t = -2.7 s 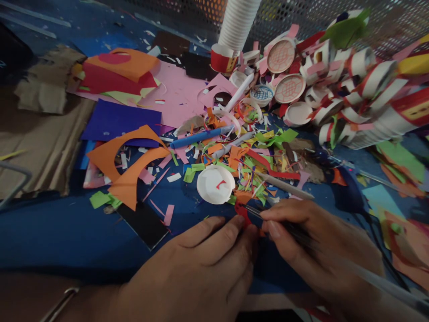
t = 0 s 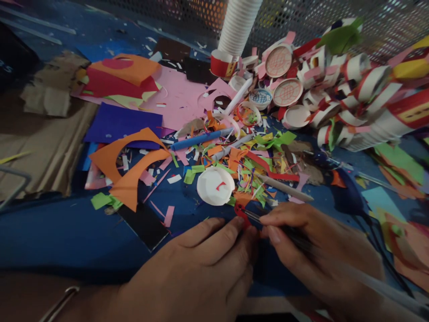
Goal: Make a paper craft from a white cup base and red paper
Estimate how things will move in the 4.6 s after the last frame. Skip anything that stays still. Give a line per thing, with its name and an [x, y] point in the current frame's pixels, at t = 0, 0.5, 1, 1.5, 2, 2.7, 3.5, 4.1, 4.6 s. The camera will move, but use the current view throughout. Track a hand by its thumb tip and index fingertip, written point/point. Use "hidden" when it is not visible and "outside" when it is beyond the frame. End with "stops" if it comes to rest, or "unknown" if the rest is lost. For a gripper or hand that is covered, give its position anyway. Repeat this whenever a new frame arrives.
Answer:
clear ballpoint pen: [328, 259] [328, 259] [340, 245] [289, 225] [281, 221] [287, 225] [327, 201] [428, 270] [397, 272]
red paper cutout with a rounded head: [242, 216] [242, 215] [244, 218] [248, 221] [246, 220] [248, 224] [240, 218] [240, 219] [237, 221]
left hand: [249, 281]/[256, 252] [249, 281]/[258, 251] [251, 292]/[258, 256] [243, 295]/[256, 257] [233, 287]/[257, 257] [232, 283]/[257, 256] [251, 217]/[237, 184] [260, 226]/[235, 204] [262, 224]/[239, 202]
right hand: [272, 227]/[263, 228] [271, 224]/[261, 225] [288, 215]/[277, 205] [262, 212]/[253, 199] [252, 218]/[242, 205] [251, 220]/[244, 211] [261, 191]/[261, 173] [314, 212]/[308, 224] [295, 215]/[286, 223]

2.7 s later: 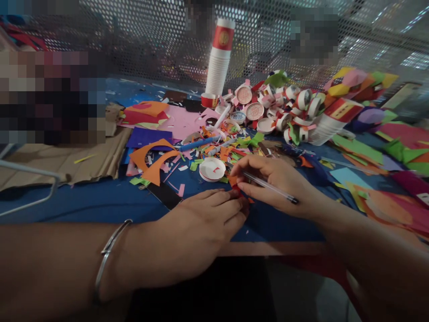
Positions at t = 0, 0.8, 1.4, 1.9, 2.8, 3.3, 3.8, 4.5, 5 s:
clear ballpoint pen: [261, 182] [263, 145] [301, 159] [295, 167] [293, 171] stops
red paper cutout with a rounded head: [237, 189] [225, 170] [226, 171] [223, 172] [224, 176] stops
left hand: [231, 231]/[249, 215] [231, 169]/[220, 153] [236, 171]/[222, 166] [236, 168]/[224, 165] [233, 170]/[226, 165] [234, 172]/[228, 168] stops
right hand: [239, 186]/[232, 180] [231, 149]/[230, 140] [258, 154]/[254, 157] [252, 160]/[246, 163] [251, 163]/[243, 168] [250, 165]/[241, 171] stops

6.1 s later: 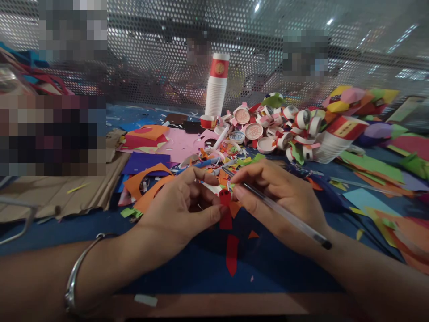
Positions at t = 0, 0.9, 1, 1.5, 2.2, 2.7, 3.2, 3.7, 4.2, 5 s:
clear ballpoint pen: [273, 205] [258, 212] [251, 215] [247, 221] stops
red paper cutout with a rounded head: [225, 210] [219, 197] [217, 195] [213, 187] [205, 226] [202, 231] stops
purple paper sheet: [147, 163] [147, 163] [147, 163] [147, 163] [147, 163] [147, 163] [147, 163] [147, 163] [146, 181] [227, 180]
left hand: [234, 212]/[218, 185] [227, 202]/[215, 176] [226, 200]/[214, 174] [223, 188]/[209, 168] [208, 220]/[209, 214] [161, 178]/[147, 164] [168, 191]/[165, 166] [151, 162]/[149, 149] [158, 178]/[148, 169] [218, 186]/[214, 177]
right hand: [237, 190]/[233, 185] [245, 194]/[226, 192] [245, 196]/[227, 197] [246, 191]/[233, 190] [251, 184]/[241, 185] [247, 185]/[240, 186] [248, 187]/[238, 187] [248, 187]/[238, 188] [248, 187]/[239, 188] [245, 180]/[239, 181]

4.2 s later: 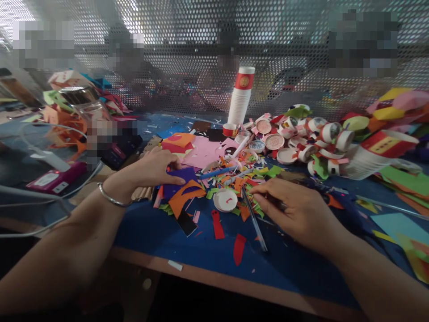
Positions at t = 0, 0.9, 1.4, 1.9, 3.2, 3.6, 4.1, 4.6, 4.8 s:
purple paper sheet: [178, 181] [239, 188] [250, 180] [249, 181] [254, 175] [264, 171] [268, 169] [266, 170] [260, 173]
bright blue paper piece: hidden hidden hidden hidden [180, 138] [195, 164] [195, 167] [209, 172] [205, 172]
left hand: [186, 179]/[178, 170] [232, 192]/[230, 184] [200, 172]/[196, 173] unknown
right hand: [259, 196]/[251, 195] [256, 190]/[252, 189] [264, 182]/[268, 193] [264, 184]/[268, 195] [267, 179]/[268, 189] [272, 172]/[276, 184] [278, 168]/[282, 180] [276, 167]/[278, 177] [271, 170]/[274, 180]

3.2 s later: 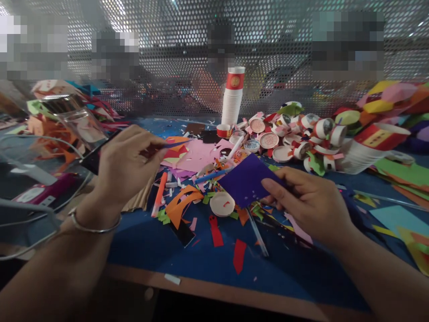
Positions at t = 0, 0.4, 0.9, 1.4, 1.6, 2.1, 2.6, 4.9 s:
purple paper sheet: [249, 181] [258, 174] [263, 170] [260, 171] [254, 175] [258, 169] [257, 173] [264, 154]
bright blue paper piece: [172, 144] [189, 169] [190, 172] [204, 177] [200, 177] [192, 177] [197, 174] [210, 167]
left hand: [166, 150]/[167, 149] [170, 168]/[178, 168] [167, 174]/[179, 171] [201, 175]/[200, 171] [220, 175]/[218, 160] [199, 169]/[194, 161] [200, 186]/[195, 169] [226, 155]/[217, 154]
right hand: [264, 182]/[266, 192] [269, 174]/[274, 187] [274, 170]/[279, 181] [272, 169]/[275, 179] [267, 172]/[270, 182] [271, 167]/[272, 176] [269, 169]/[271, 178] [277, 153]/[279, 163]

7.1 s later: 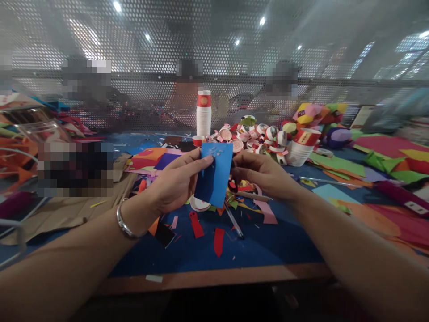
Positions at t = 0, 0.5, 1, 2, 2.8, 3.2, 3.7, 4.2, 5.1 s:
bright blue paper piece: [214, 174] [206, 170] [209, 171] [211, 175] [209, 179] [210, 180] [210, 182] [212, 186] [213, 188]
dark scissors: [235, 174] [243, 162] [238, 170] hidden hidden hidden hidden hidden hidden
left hand: [216, 157]/[221, 156] [211, 157]/[211, 157] [213, 160]/[207, 165] [212, 161]/[205, 158] [219, 169]/[199, 147] [217, 168]/[197, 150] [217, 172]/[199, 153] [219, 177]/[204, 156] [219, 181]/[207, 156]
right hand: [229, 171]/[235, 174] [240, 149]/[243, 167] [230, 155]/[236, 175] [227, 164]/[239, 181] [228, 167]/[242, 184] [225, 168]/[241, 185] [222, 170]/[240, 186] [220, 173]/[238, 189] [218, 174]/[232, 190]

